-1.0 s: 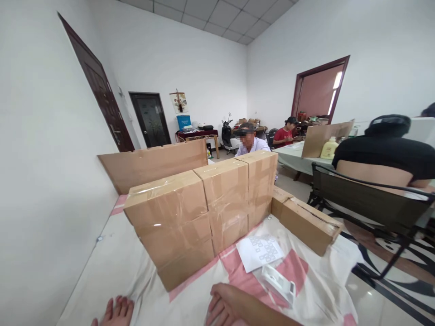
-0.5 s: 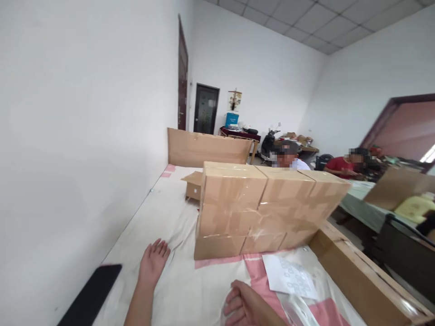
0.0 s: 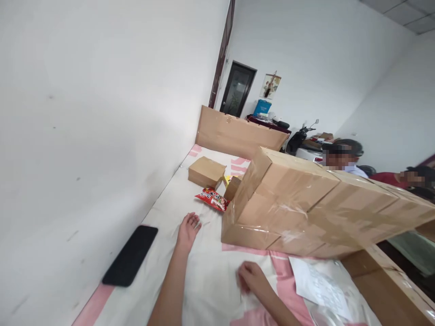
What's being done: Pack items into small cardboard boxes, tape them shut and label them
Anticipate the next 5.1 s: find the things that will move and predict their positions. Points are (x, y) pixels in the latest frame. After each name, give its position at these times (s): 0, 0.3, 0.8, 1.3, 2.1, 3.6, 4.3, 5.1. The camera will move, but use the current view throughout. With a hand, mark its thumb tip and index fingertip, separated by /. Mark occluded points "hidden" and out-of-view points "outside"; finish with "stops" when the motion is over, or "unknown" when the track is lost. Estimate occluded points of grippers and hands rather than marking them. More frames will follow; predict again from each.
small cardboard box: (207, 172) (207, 172) (207, 172) (207, 173) (193, 171) outside outside outside
red snack packet: (211, 199) (211, 199) (203, 203) (207, 206) (204, 204) outside outside outside
left hand: (190, 214)/(193, 214) (188, 214)/(192, 214) (187, 208)/(189, 206) (222, 178)/(219, 172) (203, 176)/(202, 170) outside outside outside
right hand: (239, 266)/(241, 276) (197, 215)/(197, 206) (196, 212)/(203, 198) (197, 212)/(202, 200) (194, 215)/(201, 199) outside outside outside

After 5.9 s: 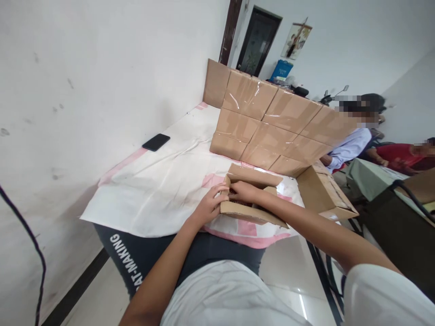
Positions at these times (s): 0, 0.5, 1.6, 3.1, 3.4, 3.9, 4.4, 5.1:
small cardboard box: (250, 197) (250, 195) (232, 172) stops
left hand: (221, 204)/(231, 202) (228, 187)/(230, 178) (223, 181)/(232, 167) (223, 182)/(232, 168) stops
right hand: (228, 196)/(233, 199) (275, 183)/(270, 172) (270, 190)/(274, 193) (273, 197)/(279, 199) (272, 197)/(277, 197) (274, 197)/(275, 196) (275, 198)/(278, 198) (271, 198)/(278, 204)

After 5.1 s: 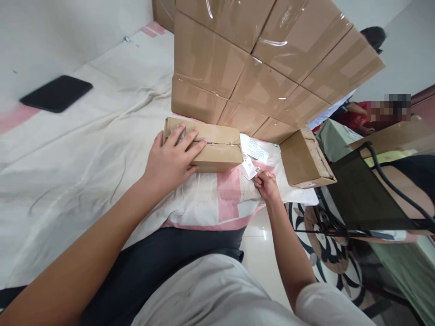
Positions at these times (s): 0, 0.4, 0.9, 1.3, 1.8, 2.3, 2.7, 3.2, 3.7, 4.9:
small cardboard box: (204, 146) (204, 145) (205, 149) (201, 146) (201, 146) (194, 144) (187, 137) (182, 140) (185, 143) (187, 142)
strip of clear tape: hidden (256, 176) (255, 179) (218, 175) (208, 169) (178, 134) (164, 117) (156, 127) (155, 128) (209, 167)
left hand: (195, 164)/(208, 144) (194, 163)/(207, 144) (195, 165)/(207, 147) (211, 174)/(214, 168) (191, 163)/(191, 170) (179, 136)/(165, 135) (171, 121)/(157, 116) (158, 121)/(147, 115) (159, 123)/(145, 113) (189, 162)/(200, 164)
right hand: (256, 174)/(264, 180) (257, 174)/(265, 180) (258, 175)/(264, 182) (222, 177)/(237, 197) (219, 170)/(228, 178) (204, 137)/(206, 123) (197, 137)/(200, 123) (190, 137)/(194, 122) (191, 138)/(195, 123) (211, 175)/(212, 168)

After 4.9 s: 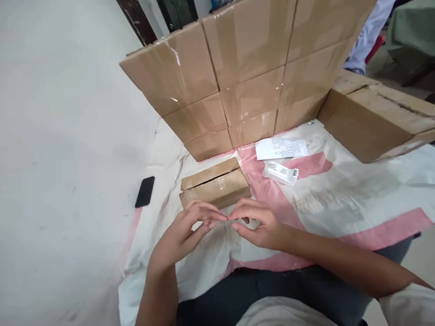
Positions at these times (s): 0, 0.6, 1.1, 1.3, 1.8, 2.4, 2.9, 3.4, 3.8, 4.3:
strip of clear tape: (228, 220) (235, 223) (232, 228) (237, 244) (237, 239) (236, 230) (231, 237) (229, 235) (231, 232) (232, 229)
left hand: (212, 223)/(219, 223) (222, 232)/(219, 239) (225, 256)/(228, 271) (229, 258)/(231, 272) (228, 262)/(228, 276) (227, 253)/(224, 263) (227, 247)/(221, 254) (226, 236)/(216, 243) (228, 234)/(217, 241) (230, 231)/(220, 239)
right hand: (233, 226)/(229, 222) (243, 230)/(239, 230) (245, 250)/(229, 240) (245, 255)/(230, 248) (245, 250)/(232, 242) (246, 244)/(237, 236) (239, 246)/(233, 239) (236, 245)/(232, 234) (239, 233)/(235, 230) (240, 231)/(236, 227)

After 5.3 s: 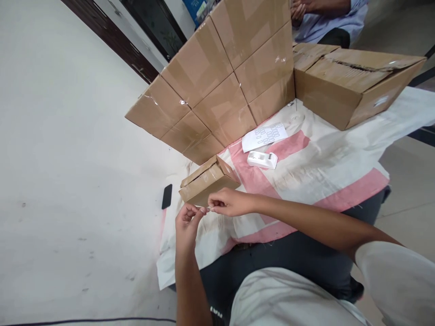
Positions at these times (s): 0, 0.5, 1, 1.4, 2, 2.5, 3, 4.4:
strip of clear tape: (207, 209) (182, 209) (187, 189) (186, 189) (185, 191) (186, 191) (189, 192) (188, 187)
left hand: (205, 208)/(198, 214) (177, 210)/(170, 217) (182, 187)/(181, 194) (181, 190)/(173, 193) (184, 191)/(179, 193) (183, 189)/(180, 190) (189, 188)/(187, 187) (187, 189)/(188, 188)
right hand: (213, 210)/(216, 211) (215, 183)/(220, 184) (220, 186)/(210, 179) (222, 185)/(210, 179) (222, 185)/(211, 179) (222, 184)/(212, 179) (219, 187)/(209, 175) (222, 186)/(210, 174)

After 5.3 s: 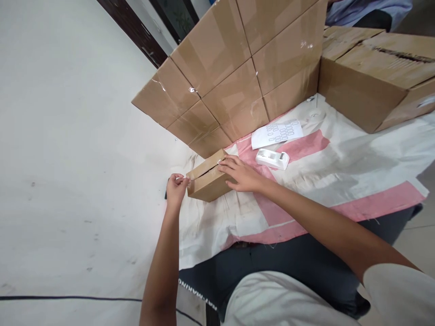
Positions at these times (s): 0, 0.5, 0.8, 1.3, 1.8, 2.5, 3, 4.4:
left hand: (190, 178)/(182, 179) (188, 177)/(186, 181) (184, 181)/(186, 179) (185, 184)/(187, 187) (188, 180)/(184, 173) (189, 180)/(190, 180) (184, 178)/(187, 176) (188, 181)/(185, 175)

